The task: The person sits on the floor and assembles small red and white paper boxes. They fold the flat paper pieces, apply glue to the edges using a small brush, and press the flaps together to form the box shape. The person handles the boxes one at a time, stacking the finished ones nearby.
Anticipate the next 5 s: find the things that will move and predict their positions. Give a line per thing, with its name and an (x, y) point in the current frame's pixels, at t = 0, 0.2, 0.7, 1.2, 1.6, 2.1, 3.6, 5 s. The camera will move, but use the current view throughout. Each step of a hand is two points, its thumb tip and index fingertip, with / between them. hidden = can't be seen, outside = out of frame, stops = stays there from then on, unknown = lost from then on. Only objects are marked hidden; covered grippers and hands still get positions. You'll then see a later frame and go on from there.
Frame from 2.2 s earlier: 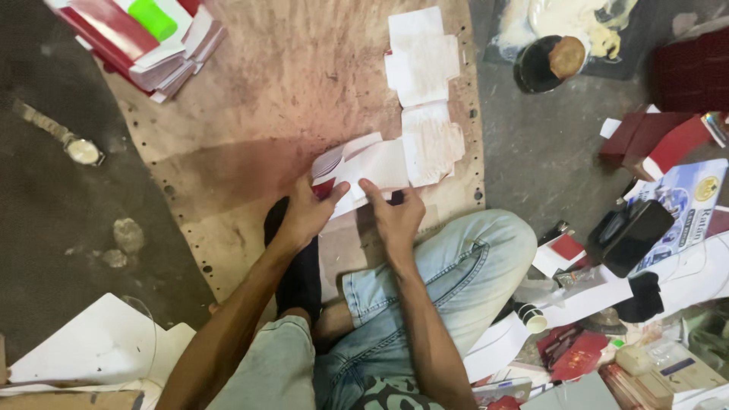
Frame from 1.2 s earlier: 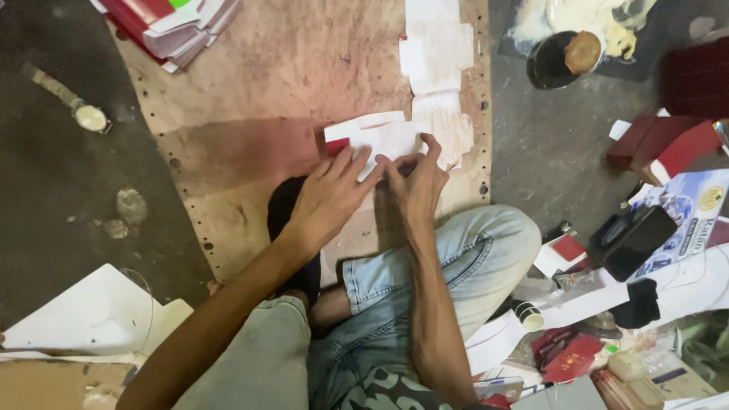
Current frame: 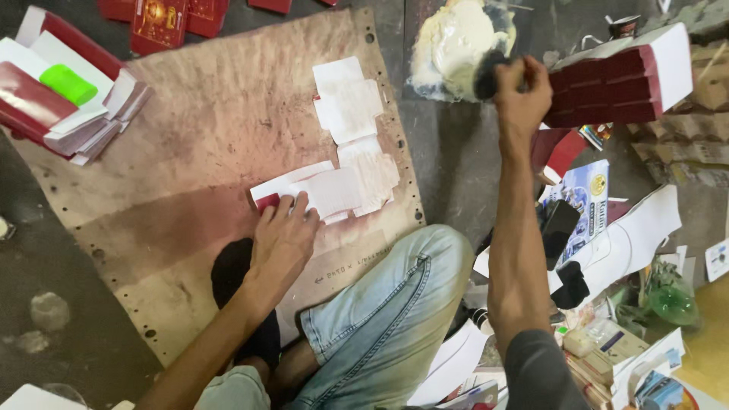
round black tool with wooden handle: (497, 75) (494, 106) (339, 187) (326, 196) (354, 185) (336, 190) (349, 167) (447, 102)
left hand: (313, 229)/(311, 219) (316, 224)/(310, 219) (316, 221)/(290, 169) (306, 220)/(284, 163) (318, 219)/(288, 166) (301, 219)/(284, 164) (316, 225)/(291, 171) (304, 196)/(308, 150)
right hand: (499, 35)/(526, 21) (473, 80)/(483, 74) (363, 185)/(373, 157) (316, 204)/(332, 174) (348, 197)/(356, 173) (334, 208)/(350, 181) (333, 166)/(359, 140) (375, 198)/(363, 159)

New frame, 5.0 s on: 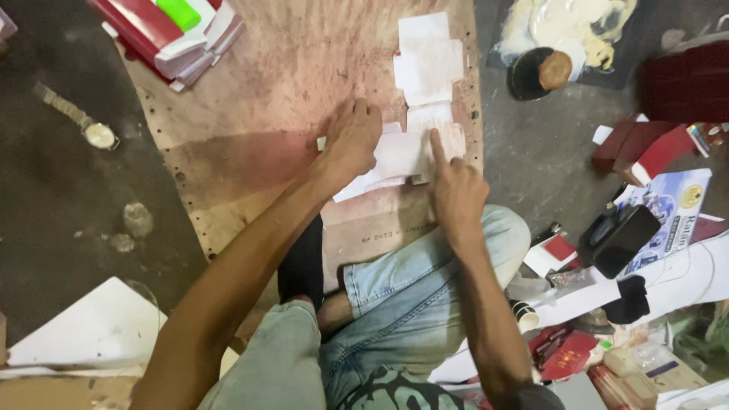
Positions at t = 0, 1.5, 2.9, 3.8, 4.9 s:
stack of flat red and white box blanks: (382, 159) (339, 198) (327, 206) (320, 194) (305, 188)
left hand: (363, 160)/(375, 114) (312, 228)/(313, 194) (300, 196)/(295, 178) (297, 190)/(292, 171) (291, 192)/(281, 172)
right hand: (432, 174)/(428, 132) (333, 206)/(343, 190) (342, 204)/(340, 193) (355, 206)/(348, 192) (367, 239)/(358, 224)

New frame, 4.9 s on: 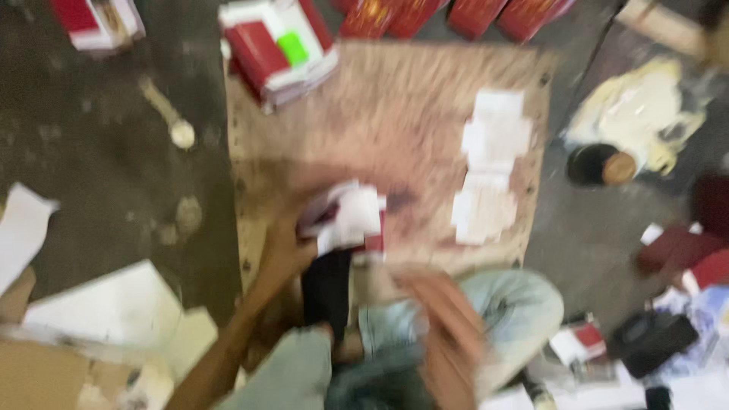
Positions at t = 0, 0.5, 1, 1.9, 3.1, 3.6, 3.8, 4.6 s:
stack of flat red and white box blanks: (342, 214) (358, 223) (357, 224) (354, 233) (343, 210) (343, 210) (336, 201) (350, 225)
left hand: (328, 216)/(322, 193) (334, 197)/(336, 184) (342, 223)/(341, 207) (336, 224)/(333, 208) (326, 210)/(324, 194) (328, 215)/(324, 197) (324, 211)/(321, 193) (333, 227)/(326, 205)
right hand: (397, 280)/(390, 263) (396, 226)/(390, 212) (372, 216)/(374, 209) (371, 230)/(374, 219) (377, 233)/(375, 224) (377, 238)/(374, 232) (382, 241)/(376, 228) (382, 235)/(383, 221)

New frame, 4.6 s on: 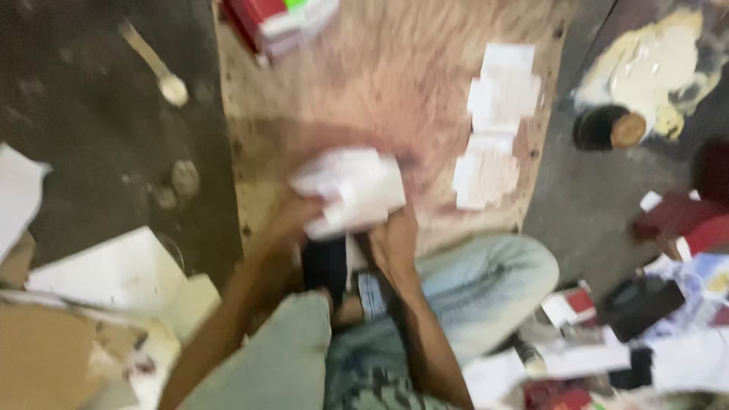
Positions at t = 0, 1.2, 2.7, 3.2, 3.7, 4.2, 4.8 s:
stack of flat red and white box blanks: (350, 189) hidden hidden hidden hidden (332, 166) (330, 167)
right hand: (383, 199)/(383, 186) (378, 200)/(376, 188) (373, 204)/(376, 183) (375, 205)/(376, 190) (370, 211)/(373, 192) (365, 229)/(362, 207) (377, 206)/(377, 190)

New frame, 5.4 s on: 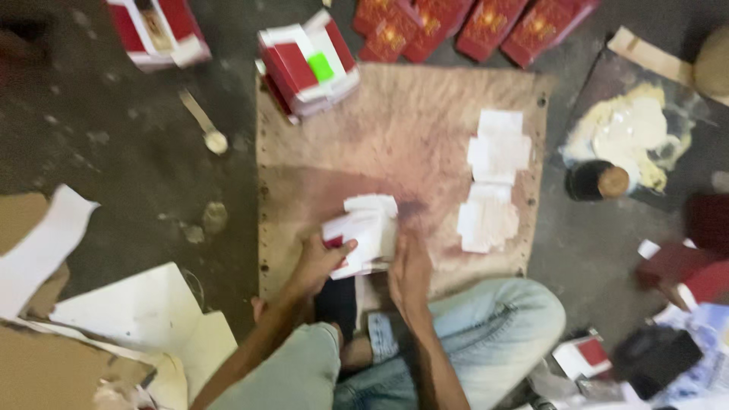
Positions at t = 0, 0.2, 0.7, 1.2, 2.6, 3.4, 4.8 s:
stack of flat red and white box blanks: (359, 241) (360, 231) (352, 212) (347, 215) (347, 220) (344, 217) (327, 208)
pile of folded red paper boxes: (374, 205) (374, 219) (374, 253) hidden (380, 238) (375, 249) (376, 231)
left hand: (351, 243)/(342, 220) (348, 236)/(340, 215) (338, 220)/(330, 201) (341, 233)/(335, 214) (341, 230)/(328, 206) (348, 242)/(326, 218) (323, 228)/(324, 212)
right hand: (396, 243)/(390, 234) (390, 243)/(387, 231) (390, 242)/(388, 231) (386, 246)/(385, 235) (384, 247)/(385, 232) (381, 245)/(381, 231) (376, 259)/(378, 240)

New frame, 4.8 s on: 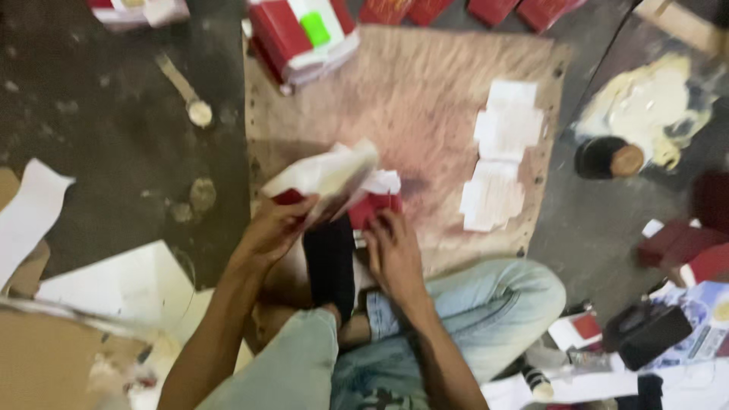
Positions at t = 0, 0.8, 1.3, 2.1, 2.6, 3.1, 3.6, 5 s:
stack of flat red and white box blanks: (322, 182) (336, 189) (338, 191) (349, 204) (351, 205) (354, 199) (355, 198) (317, 182)
pile of folded red paper boxes: (375, 207) (384, 208) (383, 210) hidden hidden hidden (390, 213) (356, 189)
left hand: (319, 204)/(319, 186) (335, 204)/(329, 189) (335, 212)/(324, 189) (336, 207)/(330, 190) (338, 204)/(330, 186) (346, 213)/(337, 192) (344, 208)/(336, 187) (312, 185)/(302, 180)
right hand: (374, 237)/(377, 217) (380, 225)/(379, 215) (380, 224)/(378, 215) (380, 224)/(380, 210) (377, 225)/(381, 206) (378, 228)/(382, 207) (374, 230)/(385, 206) (348, 213)/(354, 190)

